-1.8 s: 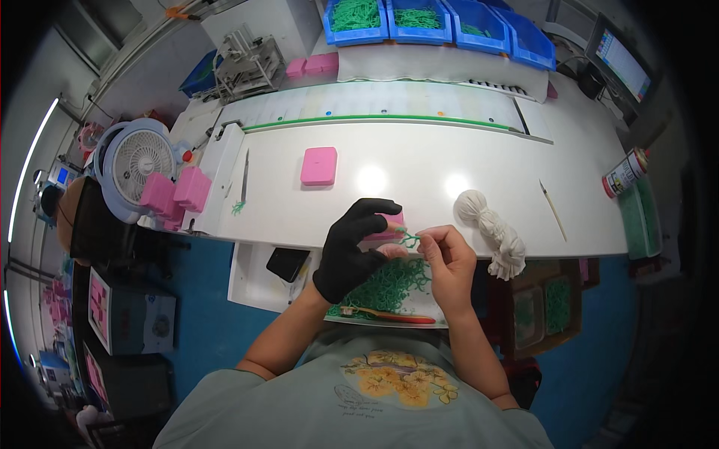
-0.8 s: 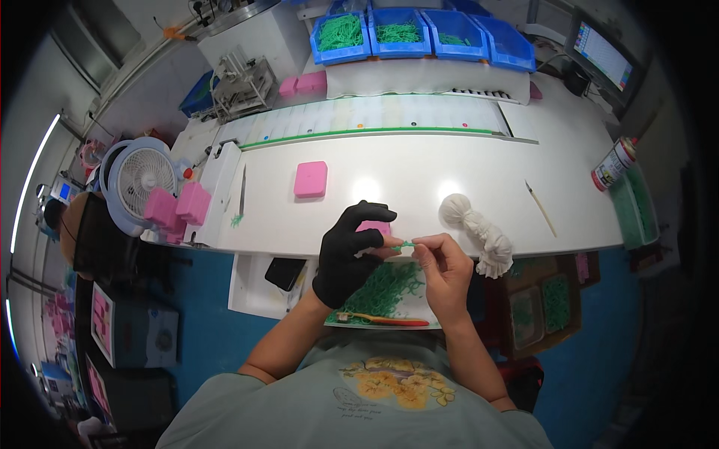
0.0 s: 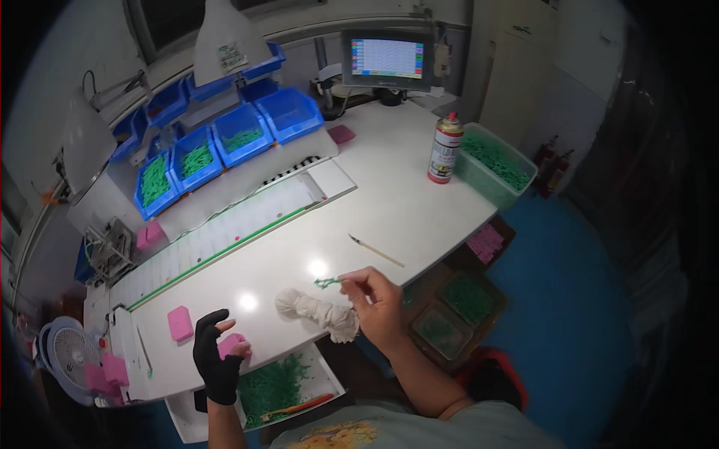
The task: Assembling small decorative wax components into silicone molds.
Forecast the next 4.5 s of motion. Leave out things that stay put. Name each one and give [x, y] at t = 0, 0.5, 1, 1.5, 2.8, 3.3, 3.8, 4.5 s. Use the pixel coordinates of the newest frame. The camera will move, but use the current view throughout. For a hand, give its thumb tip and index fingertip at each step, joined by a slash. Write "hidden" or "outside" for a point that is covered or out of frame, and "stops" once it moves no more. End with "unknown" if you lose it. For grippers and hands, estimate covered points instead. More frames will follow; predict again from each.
white cloth powder pouch: [318, 313] [318, 313] [318, 313] [273, 315] [334, 301] stops
left hand: [249, 344]/[231, 324] [207, 337]/[203, 331] [251, 367]/[232, 337] [259, 346]/[230, 331] [247, 344]/[239, 344] [231, 345]/[235, 342] [249, 339]/[243, 338] [263, 346]/[252, 338]
right hand: [344, 282]/[346, 279] [531, 178]/[531, 178] [358, 293]/[364, 270] [285, 334]/[267, 308] [262, 335]/[265, 346] [256, 336]/[257, 345] [254, 332]/[259, 319] [264, 336]/[266, 324]

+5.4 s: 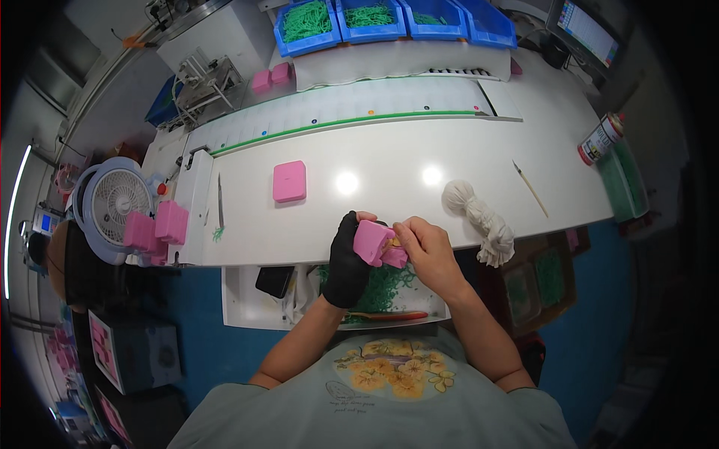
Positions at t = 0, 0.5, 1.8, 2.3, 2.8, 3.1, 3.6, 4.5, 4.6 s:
pink silicone mold: [379, 244] [380, 236] [399, 242] [400, 97] [406, 91] [333, 87] [305, 107] [245, 120] [245, 120]
square pink silicone mold: [290, 181] [290, 181] [290, 181] [290, 181] [290, 181] [290, 181] [290, 181] [376, 226] [384, 234]
left hand: [381, 238]/[374, 219] [388, 232]/[372, 212] [400, 272]/[413, 225] [407, 124]/[400, 86] [412, 111]/[399, 80] [341, 103]/[331, 74] [314, 122]/[303, 91] [371, 254]/[367, 195] [382, 265]/[380, 206]
right hand: [396, 227]/[399, 238] [397, 229]/[395, 240] [398, 242]/[399, 226] [452, 221]/[449, 214] [454, 225]/[449, 220] [464, 224]/[460, 221] [450, 229]/[447, 227] [420, 213]/[395, 211] [408, 218]/[382, 221]

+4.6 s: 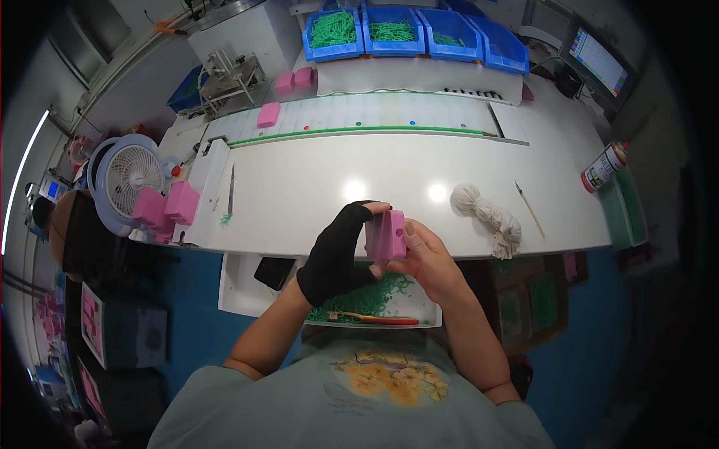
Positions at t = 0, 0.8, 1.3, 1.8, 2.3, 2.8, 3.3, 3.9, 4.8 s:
square pink silicone mold: [385, 236] [407, 227] [402, 243] [382, 252] [377, 265] [354, 268] [358, 259] [352, 258] [367, 259]
green wax ring with stem: hidden hidden [405, 244] [392, 249] [379, 256] [365, 264] [373, 267] [373, 270] [382, 263]
left hand: [380, 266]/[384, 208] [404, 236]/[402, 224] [402, 260]/[394, 231] [387, 270]/[370, 232] [377, 278]/[372, 243] [356, 287]/[350, 250] [337, 263]/[365, 236] [308, 253]/[363, 244] [351, 276]/[372, 234]
right hand: [409, 223]/[385, 225] [408, 231]/[401, 230] [420, 231]/[403, 229] [401, 250]/[397, 249] [393, 263]/[391, 262] [378, 260]/[377, 261] [390, 257]/[382, 260] [385, 271]/[384, 267] [392, 243]/[391, 247]

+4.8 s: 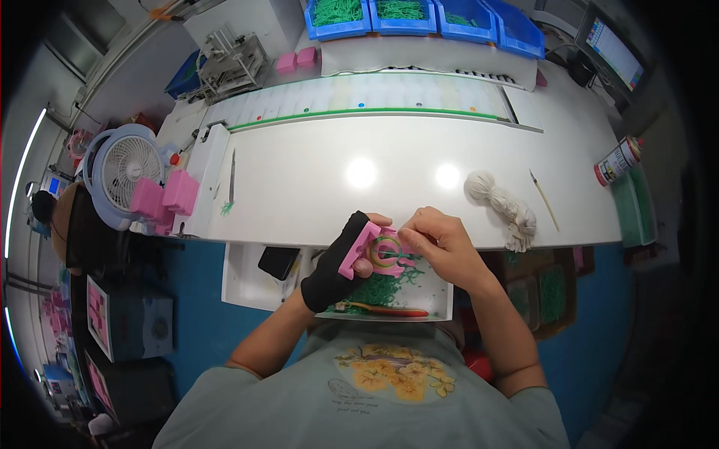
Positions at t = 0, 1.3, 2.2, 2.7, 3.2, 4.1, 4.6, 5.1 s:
square pink silicone mold: [377, 250] [356, 208] [367, 204] stops
green wax ring with stem: [393, 254] [423, 196] [400, 219] [401, 224] [396, 232] [394, 229] [393, 231] [390, 225]
pink and yellow mold insert: [386, 249] [422, 200] [404, 218] [406, 226] [408, 239] [403, 232] [403, 233] [406, 228]
left hand: [360, 270]/[382, 221] [379, 221]/[356, 188] [388, 213]/[395, 213] [392, 220]/[397, 216] [396, 233]/[400, 224] [396, 231]/[394, 224] [394, 227]/[394, 223] [385, 220]/[384, 215]
right hand: [404, 232]/[402, 236] [439, 201]/[424, 199] [414, 226]/[414, 209] [421, 223]/[415, 213] [419, 222]/[407, 231] [409, 229]/[407, 230] [409, 229]/[411, 229] [414, 220]/[413, 224]

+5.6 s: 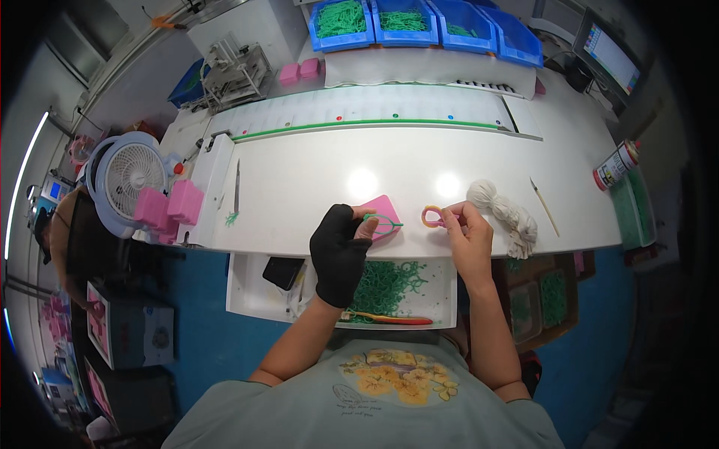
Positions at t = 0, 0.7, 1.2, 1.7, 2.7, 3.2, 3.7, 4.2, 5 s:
green wax ring with stem: [380, 224] [397, 239] [402, 239] [403, 245] [395, 246] [391, 246] [403, 235] [578, 270] hidden
left hand: [375, 218]/[368, 214] [404, 254]/[401, 245] [397, 247]/[396, 243] [398, 246]/[396, 237] [404, 254]/[399, 245] [396, 250]/[393, 245] [397, 249]/[393, 229] [359, 231]/[342, 197] [366, 242]/[365, 198]
right hand: [445, 212]/[446, 214] [417, 240]/[417, 248] [418, 243]/[421, 248] [404, 255]/[407, 255] [404, 256]/[406, 251] [410, 255]/[414, 251] [422, 247]/[423, 249] [572, 282]/[564, 282] [549, 242]/[556, 235]

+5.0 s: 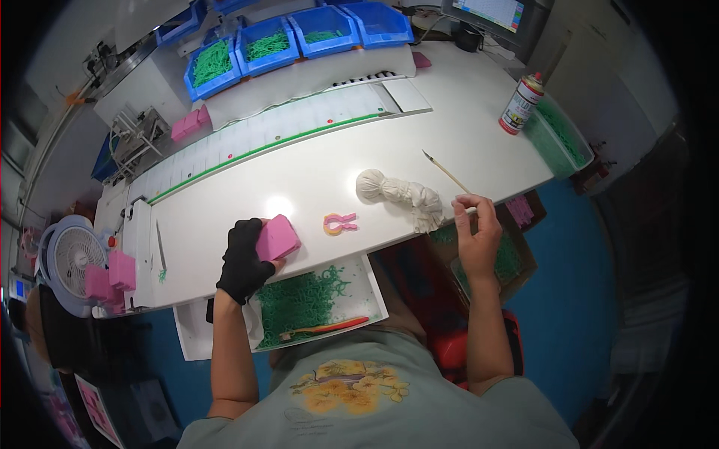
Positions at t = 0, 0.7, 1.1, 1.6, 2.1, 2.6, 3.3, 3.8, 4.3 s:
square pink silicone mold: [276, 239] [269, 240] [275, 239] [291, 249] [295, 256] [270, 249] [278, 247] [271, 248] [277, 246]
white cloth powder pouch: [401, 195] [293, 235] [360, 188] [399, 196] [399, 196] [396, 193] [403, 196] stops
pink and yellow mold insert: [339, 223] [339, 223] [339, 223] [339, 223] [339, 223] [339, 223] [282, 239] [275, 245] [284, 243]
left hand: [278, 264]/[265, 224] [289, 259]/[263, 234] [289, 261]/[265, 232] [303, 274]/[276, 236] [312, 282]/[275, 244] [285, 268]/[254, 239] [295, 267]/[264, 235] stops
right hand: [459, 205]/[465, 196] [311, 241]/[292, 227] [369, 204]/[357, 187] [311, 233]/[310, 236] [315, 229]/[306, 237] [400, 194]/[404, 182] [307, 245]/[298, 237] [294, 261]/[282, 252] [307, 266]/[285, 253]

